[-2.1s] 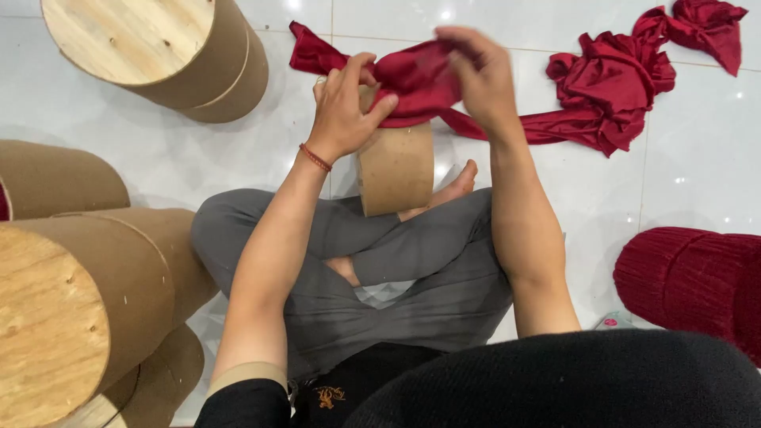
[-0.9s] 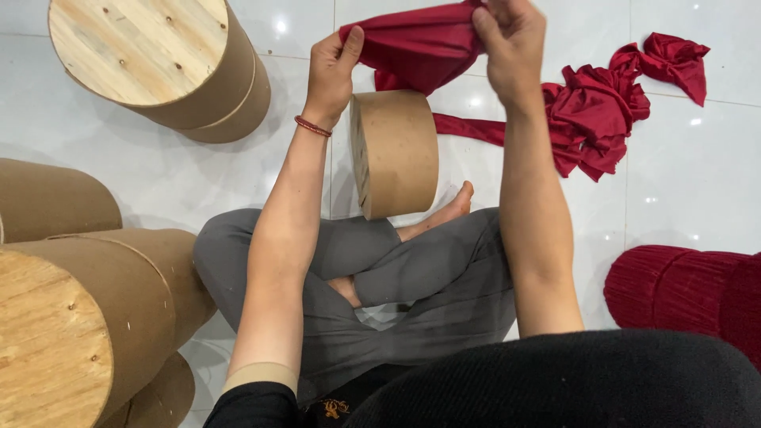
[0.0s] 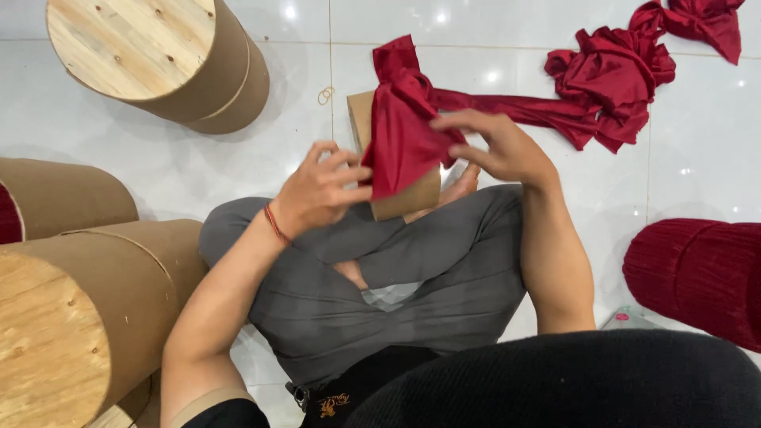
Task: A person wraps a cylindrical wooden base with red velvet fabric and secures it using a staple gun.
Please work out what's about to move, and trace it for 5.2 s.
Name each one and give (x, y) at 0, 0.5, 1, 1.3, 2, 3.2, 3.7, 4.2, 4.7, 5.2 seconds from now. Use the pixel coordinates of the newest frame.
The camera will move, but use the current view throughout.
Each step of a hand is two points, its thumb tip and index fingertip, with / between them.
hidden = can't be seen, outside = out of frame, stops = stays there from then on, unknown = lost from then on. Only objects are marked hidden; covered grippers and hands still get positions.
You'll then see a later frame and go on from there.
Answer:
short cardboard-sided wooden cylinder: (395, 160) (398, 157) (402, 150) (397, 152) (433, 155) (396, 161) stops
long red velvet strip: (407, 121) (406, 130) (541, 50) (513, 30) (509, 48) (393, 77) (364, 46) (396, 63) (427, 88) (379, 73)
left hand: (367, 185)/(373, 190) (383, 200)/(392, 202) (417, 164)/(398, 92) (414, 169)/(402, 110) (396, 104)/(401, 88) (341, 32)/(368, 59) (383, 77)/(381, 78) (401, 107)/(411, 97) (387, 104)/(422, 97) (350, 65)/(350, 31)
right hand: (450, 153)/(434, 126) (408, 107)/(430, 106) (489, 45)/(479, 36) (514, 55)/(499, 27) (478, 14)/outside (427, 113)/(402, 44) (467, 62)/(442, 22) (463, 24)/(458, 27) (465, 46)/(443, 14) (414, 94)/(404, 85)

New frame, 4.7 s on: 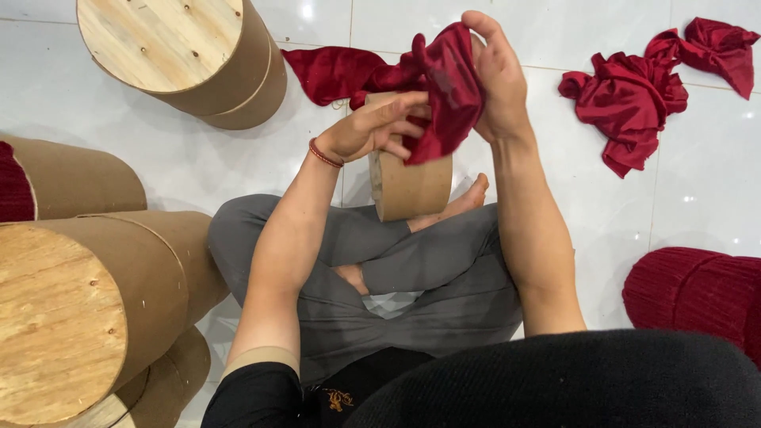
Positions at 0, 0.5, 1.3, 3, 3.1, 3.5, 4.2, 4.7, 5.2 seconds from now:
short cardboard-sided wooden cylinder: (411, 164) (411, 164) (411, 164) (411, 164) (411, 164) (386, 139) (413, 155) stops
long red velvet strip: (442, 89) (396, 71) (389, 66) (360, 100) (357, 103) (360, 33) (413, 80) (403, 110) (402, 114)
left hand: (401, 102)/(436, 98) (368, 61)/(371, 26) (240, 28)/outside (326, 124)/(319, 111) (325, 124)/(321, 113) (325, 48)/(312, 23) (385, 93)/(386, 60) (367, 139)/(369, 103) (374, 166)/(370, 128)
right hand: (484, 49)/(464, 16) (429, 95)/(420, 85) (560, 65)/(544, 71) unknown

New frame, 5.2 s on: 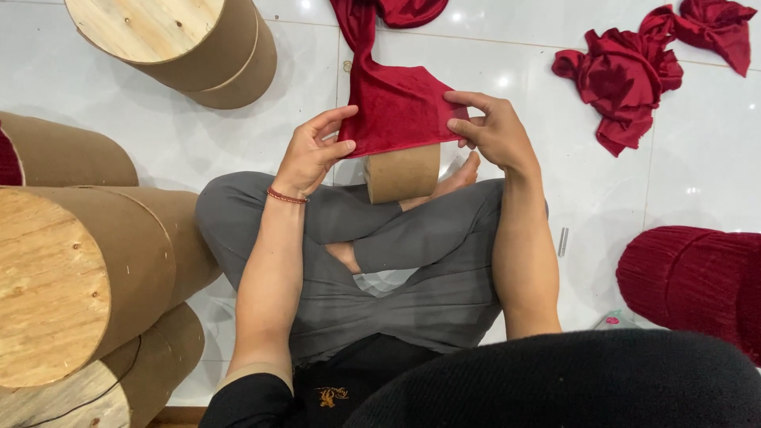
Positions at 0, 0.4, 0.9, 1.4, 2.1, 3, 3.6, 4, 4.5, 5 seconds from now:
short cardboard-sided wooden cylinder: (401, 137) (401, 137) (401, 137) (401, 137) (405, 131) (406, 129) (399, 118) (400, 116) (411, 115) (411, 110)
long red velvet strip: (386, 93) (388, 90) (387, 87) (390, 86) (392, 86) (393, 86) (389, 75) (391, 72) (403, 70) (407, 63)
orange and blue staple gun: (541, 258) (541, 258) (541, 258) (541, 258) (541, 258) (541, 258) (541, 258) (549, 254) (557, 251) (563, 249)
left hand: (359, 146)/(354, 108) (358, 143)/(353, 115) (355, 139)/(347, 120) (358, 132)/(352, 129) (365, 134)/(366, 129) (371, 140)/(372, 135) (423, 162)/(358, 122) (424, 159)/(364, 119) (436, 159)/(399, 118) (436, 147)/(395, 101)
right hand: (451, 125)/(450, 95) (451, 128)/(443, 93) (450, 128)/(455, 104) (440, 127)/(441, 114) (442, 119)/(441, 111) (438, 120)/(444, 113) (431, 120)/(434, 102) (536, 116)/(549, 99) (526, 252)/(543, 235) (544, 249)/(548, 240)

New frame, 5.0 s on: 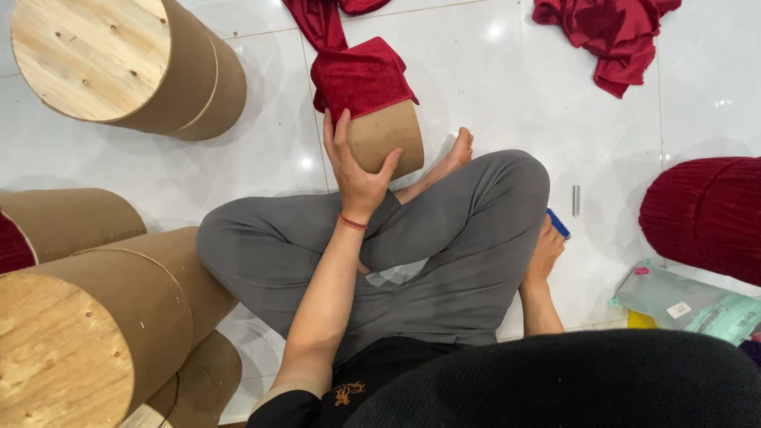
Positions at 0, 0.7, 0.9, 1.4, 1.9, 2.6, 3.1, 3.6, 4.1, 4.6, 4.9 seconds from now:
short cardboard-sided wooden cylinder: (370, 113) (379, 123) (372, 125) (373, 129) (376, 137) (377, 129) (376, 131) (376, 136) (380, 140) stops
long red velvet strip: (353, 67) (354, 94) (350, 98) (351, 100) (335, 95) (343, 99) (338, 97) (335, 93) (339, 97) (338, 102) (344, 102)
orange and blue staple gun: (556, 225) (455, 169) (413, 180) (412, 181) (414, 178) (413, 175) (410, 176) (570, 175) (547, 211) (581, 185) (540, 173)
left hand: (402, 146)/(349, 108) (423, 175)/(356, 149) (416, 174)/(356, 152) (413, 177)/(358, 154) (407, 84)/(401, 57) (417, 85)/(407, 54) (408, 79)/(403, 56) (411, 88)/(395, 52) (408, 81)/(378, 45) (414, 134)/(417, 104) (408, 155)/(421, 132)
right hand: (540, 225)/(543, 215) (452, 201)/(453, 174) (424, 205)/(437, 194) (427, 204)/(439, 203) (432, 206)/(433, 205) (422, 195)/(438, 202) (415, 205)/(426, 209) (557, 194)/(586, 185) (531, 223)/(546, 215) (564, 200)/(571, 195) (523, 204)/(520, 195)

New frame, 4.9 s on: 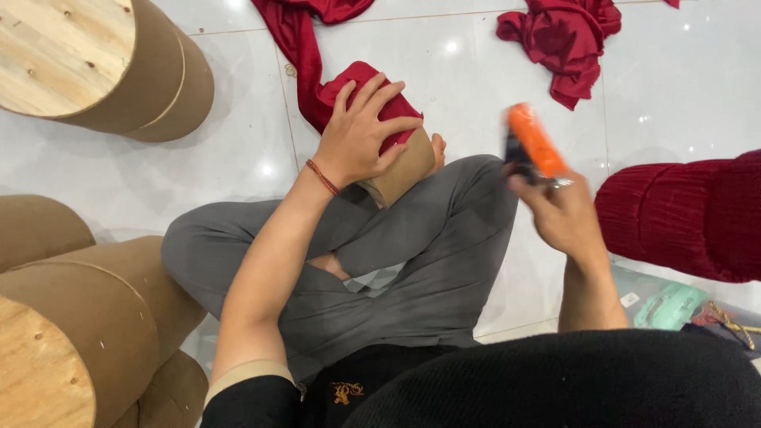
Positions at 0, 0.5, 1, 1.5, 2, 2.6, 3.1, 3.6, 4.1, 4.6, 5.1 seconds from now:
short cardboard-sided wooden cylinder: (376, 136) (382, 136) (380, 135) (378, 136) (378, 139) (368, 136) (360, 138) (364, 139) (368, 137) (385, 136) (373, 129)
orange and blue staple gun: (534, 150) (455, 151) (447, 145) (443, 148) (443, 151) (403, 178) (404, 179) (402, 175) (533, 140) (524, 162) (537, 165)
left hand: (403, 145)/(415, 121) (406, 154)/(426, 119) (406, 152)/(427, 114) (404, 156)/(425, 93) (389, 143)/(408, 106) (367, 172)/(384, 115) (361, 174)/(387, 117) (363, 174)/(389, 116) (371, 177)/(389, 113) (377, 174)/(324, 135) (359, 152)/(318, 133)
right hand: (515, 184)/(510, 177) (457, 170)/(474, 191) (446, 164)/(460, 184) (439, 167)/(463, 181) (440, 177)/(448, 184) (405, 202)/(411, 212) (396, 201)/(407, 199) (407, 197)/(420, 205) (506, 172)/(513, 166) (516, 178)/(529, 172) (504, 107)/(530, 75)

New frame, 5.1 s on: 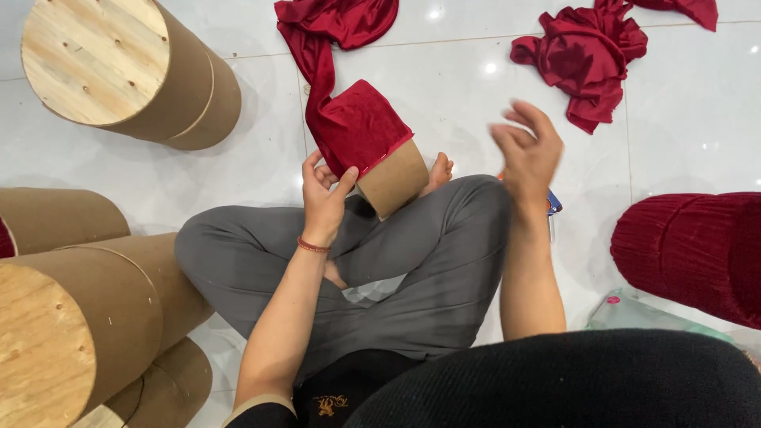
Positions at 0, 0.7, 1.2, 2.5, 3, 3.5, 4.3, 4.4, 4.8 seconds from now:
short cardboard-sided wooden cylinder: (372, 149) (347, 123) (360, 144) (330, 149) (320, 144) (331, 146) stops
long red velvet strip: (347, 113) (324, 57) (339, 93) (320, 104) (309, 97) (319, 100) stops
orange and blue staple gun: (552, 202) (552, 202) (552, 202) (552, 202) (552, 202) (525, 181) (525, 164) stops
left hand: (356, 169)/(322, 150) (338, 135)/(303, 98) (346, 183)/(319, 137) (333, 152)/(260, 122) (306, 150)/(245, 120) (318, 159)/(258, 112) stops
right hand: (495, 132)/(519, 102) (401, 124)/(409, 84) (420, 97)/(413, 112) (325, 164)/(340, 170) (508, 124)/(507, 121) (533, 163)/(540, 174) (533, 175)/(546, 167) (536, 178)/(548, 169) (526, 181)/(540, 179)

